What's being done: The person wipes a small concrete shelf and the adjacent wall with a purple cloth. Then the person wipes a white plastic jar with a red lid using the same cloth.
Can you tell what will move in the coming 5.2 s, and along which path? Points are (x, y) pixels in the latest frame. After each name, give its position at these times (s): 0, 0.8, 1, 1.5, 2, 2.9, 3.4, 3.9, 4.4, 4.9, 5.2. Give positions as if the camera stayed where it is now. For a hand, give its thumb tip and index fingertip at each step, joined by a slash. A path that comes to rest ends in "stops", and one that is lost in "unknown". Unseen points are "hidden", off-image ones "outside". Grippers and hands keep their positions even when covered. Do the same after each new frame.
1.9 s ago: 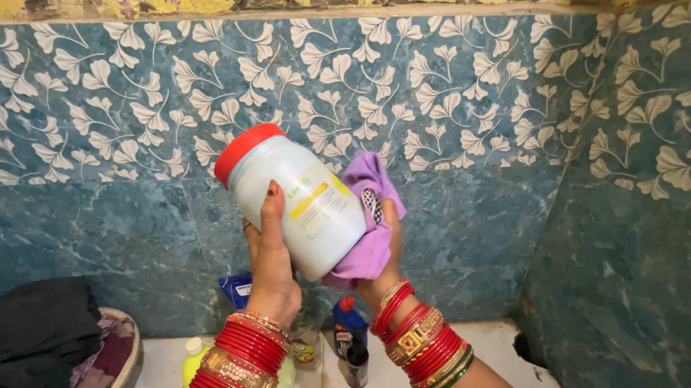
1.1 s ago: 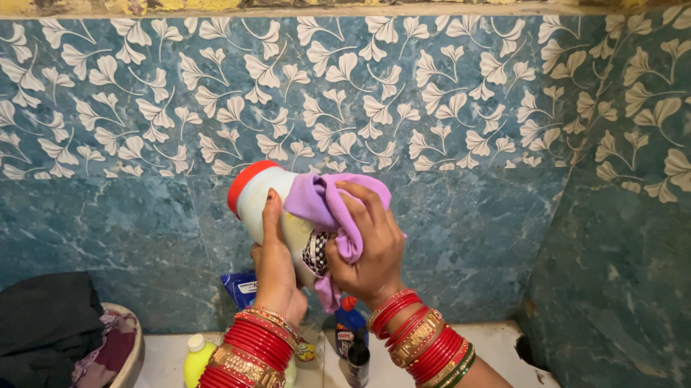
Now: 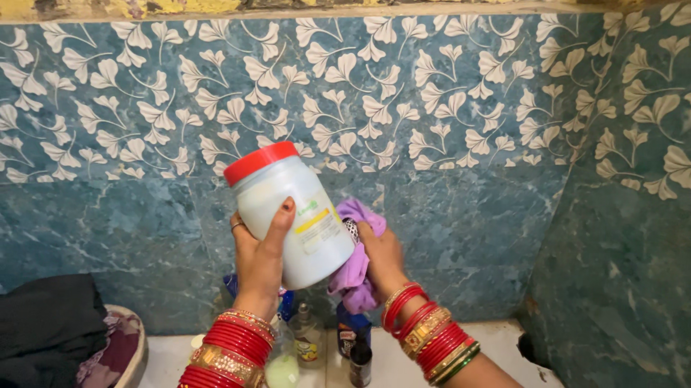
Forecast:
white plastic jar with red lid: (289, 216) (306, 242) (310, 253) (308, 249) (314, 267) (308, 239) (305, 249) (311, 244) (314, 256) (321, 250) (313, 232)
purple cloth with patterned trim: (355, 253) (352, 219) (363, 227) (356, 229) (371, 233) (355, 214) (360, 222) (362, 217) (371, 229) (373, 226) (364, 214)
left hand: (287, 205)/(259, 200) (329, 248)/(275, 203) (319, 257)/(283, 210) (329, 258)/(280, 208) (306, 256)/(303, 219) (324, 241)/(283, 206) (311, 246)/(293, 215) (329, 242)/(290, 211) (315, 242)/(303, 216) (302, 228)/(282, 230) (296, 207)/(291, 219)
right hand: (360, 225)/(359, 230) (351, 198)/(340, 185) (368, 208)/(353, 198) (349, 219)/(344, 197) (367, 216)/(352, 204) (336, 206)/(337, 187) (347, 211)/(338, 194) (349, 207)/(343, 186) (363, 211)/(350, 198) (367, 209)/(356, 197) (351, 193)/(351, 179)

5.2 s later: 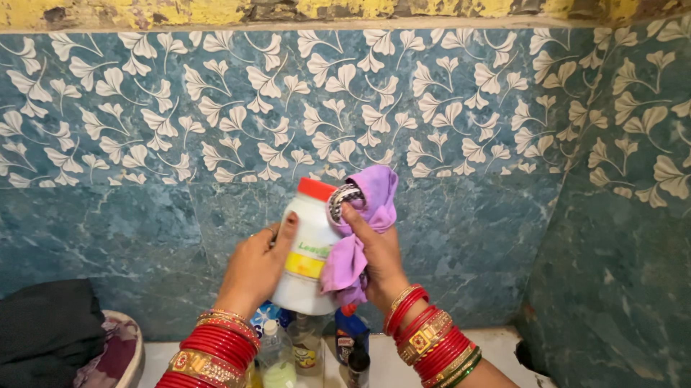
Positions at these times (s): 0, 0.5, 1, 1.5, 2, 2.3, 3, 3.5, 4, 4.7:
white plastic jar with red lid: (309, 247) (303, 251) (312, 261) (311, 265) (302, 265) (295, 269) (292, 273) (274, 275) (293, 286) (278, 268)
purple cloth with patterned trim: (357, 230) (353, 230) (365, 233) (369, 236) (371, 234) (363, 228) (330, 251) (340, 259) (344, 257) (325, 258)
left hand: (292, 222)/(288, 234) (317, 256)/(281, 222) (311, 251)/(299, 228) (309, 255)/(298, 228) (302, 265)/(285, 233) (313, 290)/(271, 226) (309, 301)/(269, 233) (295, 292)/(248, 234) (315, 314)/(282, 239) (304, 286)/(259, 235)
right hand: (345, 209)/(346, 196) (334, 219)/(332, 199) (355, 217)/(345, 202) (357, 223)/(348, 205) (363, 220)/(359, 211) (358, 219)/(352, 210) (329, 247)/(316, 238) (345, 253)/(331, 244) (346, 249)/(337, 244) (334, 260)/(319, 230)

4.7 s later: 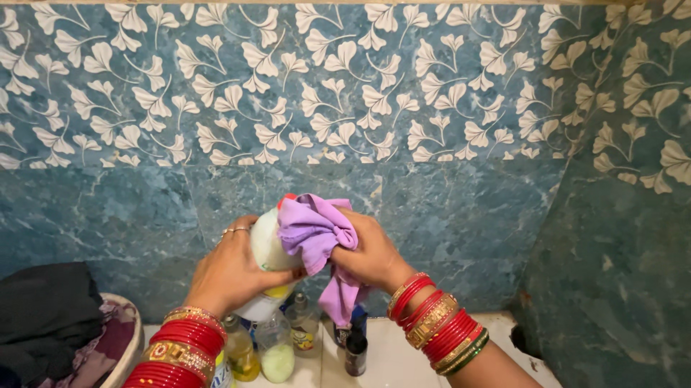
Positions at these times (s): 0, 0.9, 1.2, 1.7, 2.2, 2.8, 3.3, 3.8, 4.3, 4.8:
white plastic jar with red lid: (274, 257) (303, 262) (302, 256) (299, 265) (297, 265) (314, 261) (306, 269) (306, 278) (319, 269) (317, 269)
purple cloth with patterned trim: (323, 246) (364, 248) (359, 250) (341, 245) (339, 245) (367, 260) (359, 260) (341, 252) (374, 262) (365, 252)
left hand: (301, 275)/(255, 223) (322, 300)/(295, 219) (320, 294)/(289, 215) (319, 301)/(291, 218) (320, 302)/(293, 218) (333, 301)/(306, 215) (329, 308)/(300, 223) (332, 310)/(294, 225) (334, 312)/(311, 229) (338, 313)/(304, 225)
right hand: (332, 248)/(316, 217) (358, 213)/(357, 223) (355, 215)/(369, 235) (335, 235)/(333, 207) (331, 241)/(331, 203) (369, 216)/(368, 230) (355, 219)/(358, 222) (330, 259)/(320, 216) (366, 217)/(359, 226) (359, 225)/(353, 224)

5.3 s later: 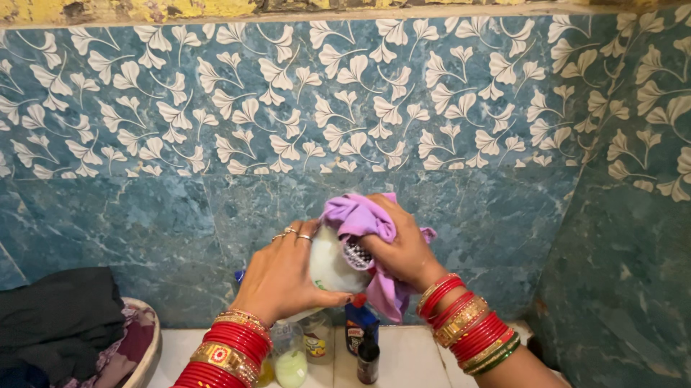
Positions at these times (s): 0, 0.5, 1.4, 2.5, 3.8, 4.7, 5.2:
white plastic jar with red lid: (328, 264) (331, 256) (320, 249) (307, 249) (328, 250) (344, 265) (329, 237)
purple cloth with patterned trim: (369, 239) (386, 242) (361, 238) (354, 233) (379, 256) (392, 284) (360, 275)
left hand: (352, 301)/(318, 215) (353, 299)/(325, 209) (341, 282)/(305, 206) (341, 268)/(286, 210) (347, 261)/(293, 219) (345, 260)/(325, 229) (354, 249)/(293, 210)
right hand: (363, 238)/(356, 205) (381, 206)/(372, 209) (359, 215)/(357, 197) (352, 223)/(351, 205) (388, 207)/(397, 198) (394, 205)/(369, 202) (390, 193)/(360, 199)

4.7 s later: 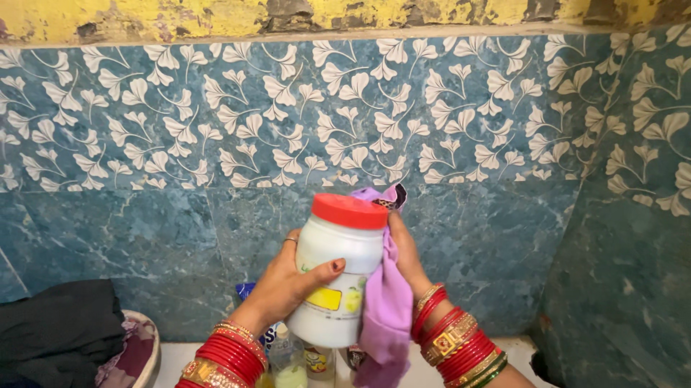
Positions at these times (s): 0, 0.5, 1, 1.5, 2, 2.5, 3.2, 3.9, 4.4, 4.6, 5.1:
white plastic jar with red lid: (338, 269) (323, 242) (336, 272) (340, 273) (336, 254) (342, 240) (338, 267) (321, 246) (326, 256) (321, 245) (311, 238)
purple cloth with patterned trim: (385, 289) (354, 280) (384, 291) (395, 294) (368, 289) (369, 283) (384, 291) (358, 273) (379, 285) (365, 275) (345, 265)
left hand: (339, 264)/(319, 235) (348, 254)/(288, 217) (335, 271)/(319, 235) (324, 256)/(307, 234) (314, 231)/(301, 229) (361, 252)/(313, 212) (333, 249)/(321, 231) (318, 227)/(304, 225) (296, 222)/(321, 219) (306, 213)/(310, 217) (306, 211)/(296, 219)
right hand: (386, 211)/(363, 209) (382, 200)/(353, 206) (382, 217)/(367, 212) (379, 219)/(364, 216) (393, 211)/(366, 210) (402, 201)/(374, 199) (384, 208)/(364, 210) (372, 202)/(357, 203) (374, 215)/(368, 190) (371, 209)/(361, 206) (352, 208)/(349, 193)

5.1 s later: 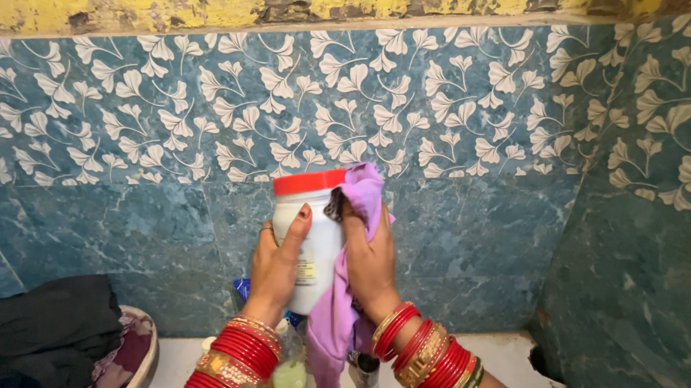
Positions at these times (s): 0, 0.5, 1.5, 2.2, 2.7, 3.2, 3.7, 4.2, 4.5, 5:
white plastic jar with red lid: (310, 240) (319, 257) (336, 249) (338, 244) (321, 241) (326, 259) (319, 241) (324, 258) (324, 254) (333, 251)
purple cloth with patterned trim: (343, 267) (371, 300) (368, 301) (353, 294) (341, 287) (363, 301) (339, 287) (364, 302) (371, 302) (351, 303)
left hand: (305, 213)/(294, 221) (273, 221)/(311, 216) (321, 212)/(300, 235) (366, 253)/(309, 224) (345, 236)/(292, 223) (331, 237)/(305, 228) (344, 224)/(288, 228) (319, 230)/(307, 221) (306, 222)/(315, 219) (305, 216)/(295, 231)
right hand: (351, 211)/(349, 196) (364, 228)/(367, 194) (380, 222)/(370, 210) (395, 210)/(368, 207) (377, 205)/(352, 208) (367, 221)/(355, 214) (368, 207)/(348, 214) (363, 218)/(352, 214) (360, 220)/(352, 209) (382, 211)/(363, 215)

